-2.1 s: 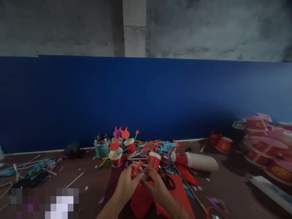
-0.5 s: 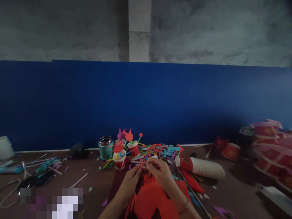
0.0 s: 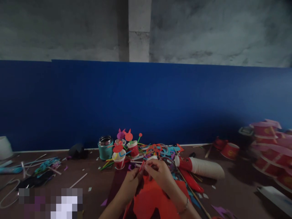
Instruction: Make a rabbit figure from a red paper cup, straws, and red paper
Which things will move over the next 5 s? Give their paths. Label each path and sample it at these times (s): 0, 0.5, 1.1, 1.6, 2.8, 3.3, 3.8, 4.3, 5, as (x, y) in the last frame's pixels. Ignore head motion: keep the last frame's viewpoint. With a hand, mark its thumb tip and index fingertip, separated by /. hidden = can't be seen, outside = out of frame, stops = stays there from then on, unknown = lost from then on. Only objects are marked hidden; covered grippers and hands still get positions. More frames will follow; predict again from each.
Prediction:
bunch of red and orange straws: (141, 170) (141, 172) (142, 174) (144, 174) (121, 190) (116, 188) (116, 189) (116, 189) (142, 165)
small roll of clear tape: hidden hidden hidden hidden (151, 178) (145, 170) (149, 169) (148, 167) (149, 166)
left hand: (146, 168)/(146, 177) (146, 169)/(144, 180) (150, 173)/(148, 182) (150, 174)/(146, 185) (142, 173)/(148, 166) (138, 168)/(142, 161) (139, 168)/(143, 166) (140, 168)/(145, 166) (143, 164)/(143, 172)
right hand: (145, 165)/(144, 170) (145, 165)/(144, 171) (146, 168)/(145, 166) (146, 162)/(145, 175) (149, 161)/(149, 167) (143, 171)/(142, 160) (145, 167)/(144, 157) (147, 169)/(143, 160) (150, 171)/(145, 161)

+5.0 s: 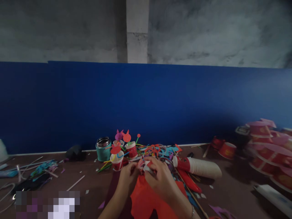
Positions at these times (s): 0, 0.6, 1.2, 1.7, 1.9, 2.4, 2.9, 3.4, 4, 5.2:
bunch of red and orange straws: (140, 166) (140, 166) (141, 167) (143, 167) (143, 168) (141, 168) (140, 166) (141, 166) (136, 182) (113, 200)
left hand: (140, 166)/(141, 174) (142, 162)/(142, 171) (144, 164)/(142, 175) (143, 166)/(141, 167) (142, 167)/(144, 168) (143, 171)/(147, 165) (141, 168)/(142, 172) (146, 166)/(142, 173) (142, 162)/(142, 167) (138, 172)/(144, 165)

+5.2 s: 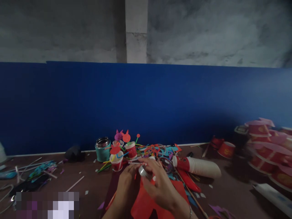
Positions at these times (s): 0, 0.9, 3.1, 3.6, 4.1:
bunch of red and orange straws: (112, 200) (139, 165) (107, 178) (107, 178) (129, 172)
small roll of clear tape: (144, 172) (145, 169) (138, 184) (138, 187) (137, 189)
black-handled scissors: hidden hidden (166, 184) (154, 184) hidden
left hand: (138, 172)/(144, 165) (143, 164)/(143, 169) (135, 175)/(140, 176) (139, 179)/(141, 179) (137, 171)/(138, 172)
right hand: (145, 177)/(139, 161) (147, 175)/(141, 160) (171, 192)/(162, 180) (160, 189)/(150, 184) unknown

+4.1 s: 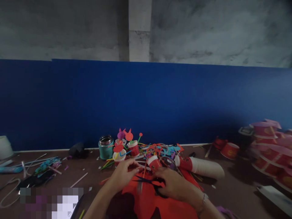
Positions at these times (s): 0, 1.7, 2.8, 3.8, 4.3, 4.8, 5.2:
bunch of red and orange straws: (132, 170) (143, 181) (157, 168) (151, 167) (149, 164) (150, 165) (141, 156)
small roll of clear tape: (140, 187) (134, 177) stops
left hand: (140, 170)/(141, 170) (133, 155)/(135, 155) (144, 178)/(147, 168) (148, 163)/(149, 166) (151, 167)/(150, 169) (151, 164)/(149, 167) (140, 155)/(140, 156)

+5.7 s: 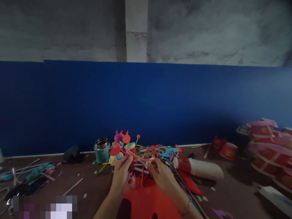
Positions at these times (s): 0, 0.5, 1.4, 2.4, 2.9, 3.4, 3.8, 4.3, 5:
red paper cup: (152, 164) (152, 164) (152, 164) (152, 164) (152, 164) (152, 164) (152, 164) (152, 164) (162, 169)
bunch of red and orange straws: (138, 159) (145, 162) (144, 166) (144, 165) (151, 165) (150, 165) (149, 164) (151, 164) (178, 147)
left hand: (135, 156)/(134, 157) (140, 160)/(140, 161) (147, 168)/(146, 174) (148, 165)/(150, 165) (152, 171)/(150, 167) (147, 166)/(147, 167) (149, 168)/(146, 173) (146, 167)/(146, 171) (152, 181)/(154, 160)
right hand: (149, 162)/(148, 167) (146, 159)/(144, 161) (149, 169)/(151, 178) (149, 169)/(148, 170) (151, 160)/(152, 169) (149, 163)/(150, 172) (147, 166)/(147, 171) (149, 164)/(153, 172) (177, 146)/(173, 147)

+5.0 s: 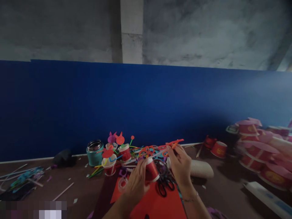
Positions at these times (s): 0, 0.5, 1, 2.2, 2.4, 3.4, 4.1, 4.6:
red paper cup: (152, 170) (149, 185) (142, 181) (140, 180) (140, 180) hidden (140, 178) (141, 181)
bunch of red and orange straws: (170, 147) (147, 158) (146, 160) (142, 167) (142, 167) (141, 168) (139, 170) (140, 173)
left hand: (145, 181)/(148, 161) (148, 202)/(147, 173) (138, 191)/(133, 168) (138, 191)/(137, 167) (138, 191)/(138, 168) unknown
right hand: (169, 147)/(165, 148) (150, 160)/(155, 169) (147, 162)/(147, 171) (142, 171)/(139, 177) (141, 171)/(140, 178) (141, 171)/(140, 178) (140, 175)/(141, 181) (138, 181)/(133, 174)

